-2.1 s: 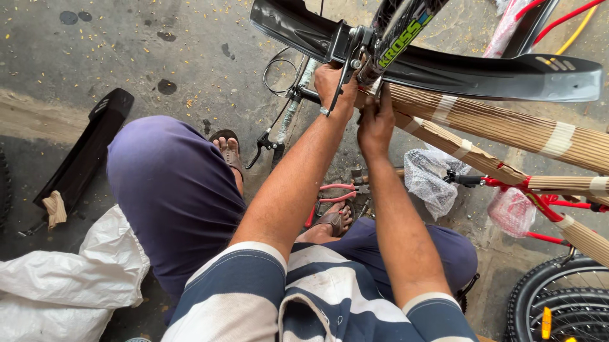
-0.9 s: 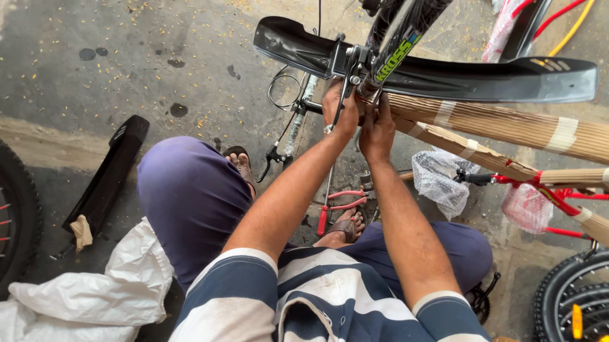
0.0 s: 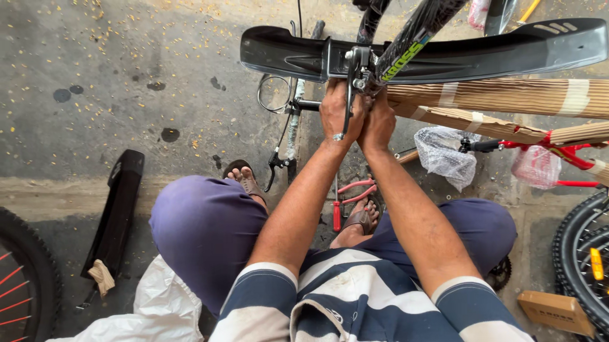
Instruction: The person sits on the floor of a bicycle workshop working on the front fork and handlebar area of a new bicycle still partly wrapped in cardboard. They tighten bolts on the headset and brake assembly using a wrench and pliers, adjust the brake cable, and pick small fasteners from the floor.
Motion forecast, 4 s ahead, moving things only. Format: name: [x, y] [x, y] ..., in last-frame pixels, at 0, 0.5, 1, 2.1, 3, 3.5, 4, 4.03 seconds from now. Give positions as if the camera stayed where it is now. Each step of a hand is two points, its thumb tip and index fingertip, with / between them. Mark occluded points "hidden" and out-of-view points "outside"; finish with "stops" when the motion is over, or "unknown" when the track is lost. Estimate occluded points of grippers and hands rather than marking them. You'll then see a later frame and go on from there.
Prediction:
red-handled pliers: [360, 190] [360, 190] [360, 190] [366, 168] [413, 25] [427, 1] [378, 33] [380, 31]
right hand: [366, 94]/[372, 88] [360, 99]/[368, 87] [346, 129]/[358, 123] [365, 177]/[367, 172] outside outside outside outside

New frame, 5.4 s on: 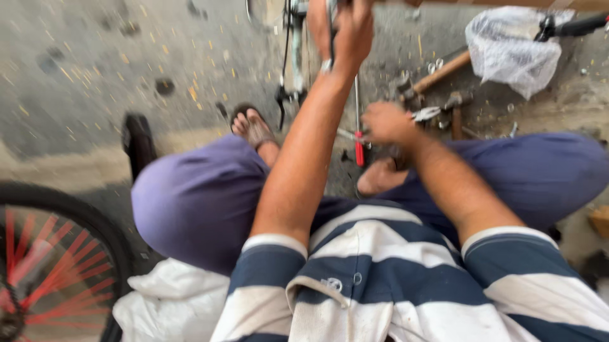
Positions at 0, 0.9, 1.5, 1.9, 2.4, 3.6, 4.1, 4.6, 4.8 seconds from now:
silver wrench: [350, 136] outside outside outside outside outside [411, 28] outside outside
right hand: [364, 140]/[364, 125] [391, 15]/outside outside outside outside outside outside outside outside

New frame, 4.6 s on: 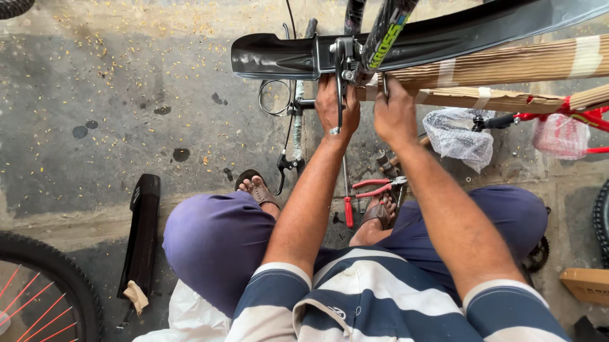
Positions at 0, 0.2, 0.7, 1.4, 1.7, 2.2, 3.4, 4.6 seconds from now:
silver wrench: [385, 91] [377, 90] [379, 86] [383, 98] [384, 103] [387, 111] [383, 118] [385, 93]
right hand: [381, 90]/[383, 77] [374, 89]/[381, 68] [380, 87]/[377, 81] [371, 89]/[380, 67] [364, 92]/[374, 69] [378, 93]/[373, 88] [373, 98]/[370, 100] [381, 98]/[384, 80]

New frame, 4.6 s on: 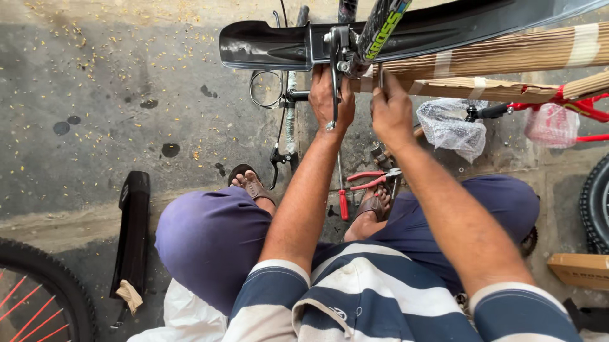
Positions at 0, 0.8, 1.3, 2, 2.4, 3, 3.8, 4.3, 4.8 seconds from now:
silver wrench: [381, 84] [378, 113] [369, 92] [368, 84] [368, 82] [366, 80] [339, 175] [317, 182] [317, 182]
left hand: [342, 75]/[337, 62] [342, 73]/[338, 61] [341, 71]/[337, 58] [343, 66]/[340, 53] [348, 71]/[341, 61] [320, 70]/[315, 65] [288, 110]/[279, 109] [267, 90]/[263, 94] [278, 104]/[276, 93]
right hand: [376, 89]/[379, 70] [372, 89]/[369, 82] [361, 83]/[369, 61] [363, 82]/[373, 53] [368, 81]/[371, 57] [355, 83]/[361, 72] [337, 179]/[336, 167] [333, 204]/[325, 190] [333, 202]/[328, 187]

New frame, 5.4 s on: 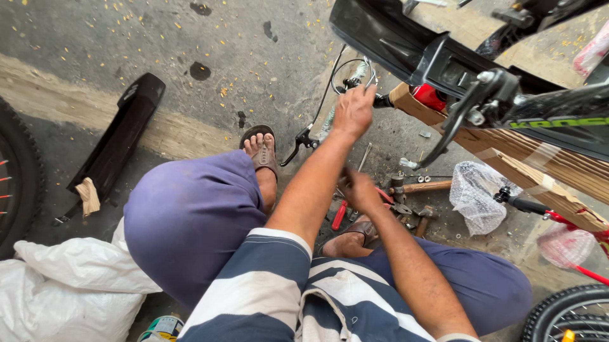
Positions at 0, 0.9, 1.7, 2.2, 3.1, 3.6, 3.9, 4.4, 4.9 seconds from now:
brake cable with black sleeve: [353, 75] [358, 91] [364, 94] [361, 88] [360, 101] [361, 96] [346, 92] [339, 93] [335, 101]
left hand: [365, 96]/[372, 84] [338, 77]/[335, 79] [340, 74]/[336, 64] [333, 81]/[334, 80] [352, 72]/[341, 65] [354, 97]/[343, 79] [342, 96]/[339, 80] [325, 71]/[321, 70] [320, 100]/[316, 94]
right hand: [340, 180]/[341, 169] [378, 96]/[369, 98] [378, 104]/[369, 108] [377, 102]/[370, 103] [375, 127]/[370, 120] [363, 102]/[363, 100] [373, 110]/[372, 90] [357, 188]/[352, 178] [354, 200]/[355, 177]

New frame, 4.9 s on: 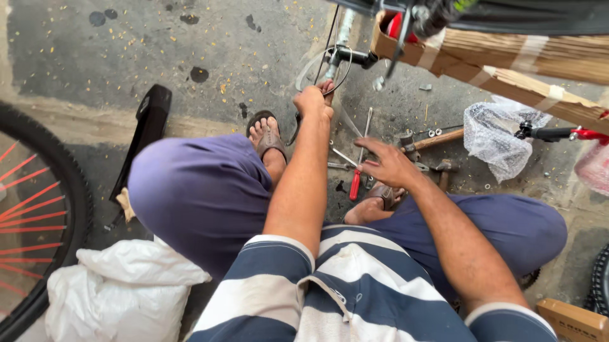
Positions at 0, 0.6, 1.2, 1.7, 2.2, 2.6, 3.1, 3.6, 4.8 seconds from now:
brake cable with black sleeve: [325, 72] [381, 99] [421, 144] [440, 172] [415, 154] [334, 132] [313, 113] [336, 128] [501, 119]
left hand: [313, 76]/[308, 71] [375, 139]/[381, 132] [394, 162]/[395, 157] [399, 159]/[397, 152] [390, 141]/[389, 141] [321, 124]/[317, 125] [283, 83]/[277, 80] [286, 53]/[292, 35] [400, 76]/[426, 62]
right hand: [365, 164]/[361, 141] [376, 116]/[381, 96] [473, 159]/[437, 158] outside [454, 163]/[467, 143] [347, 141]/[341, 132] [341, 142]/[335, 128] [344, 140]/[338, 126] [465, 67]/[463, 64]

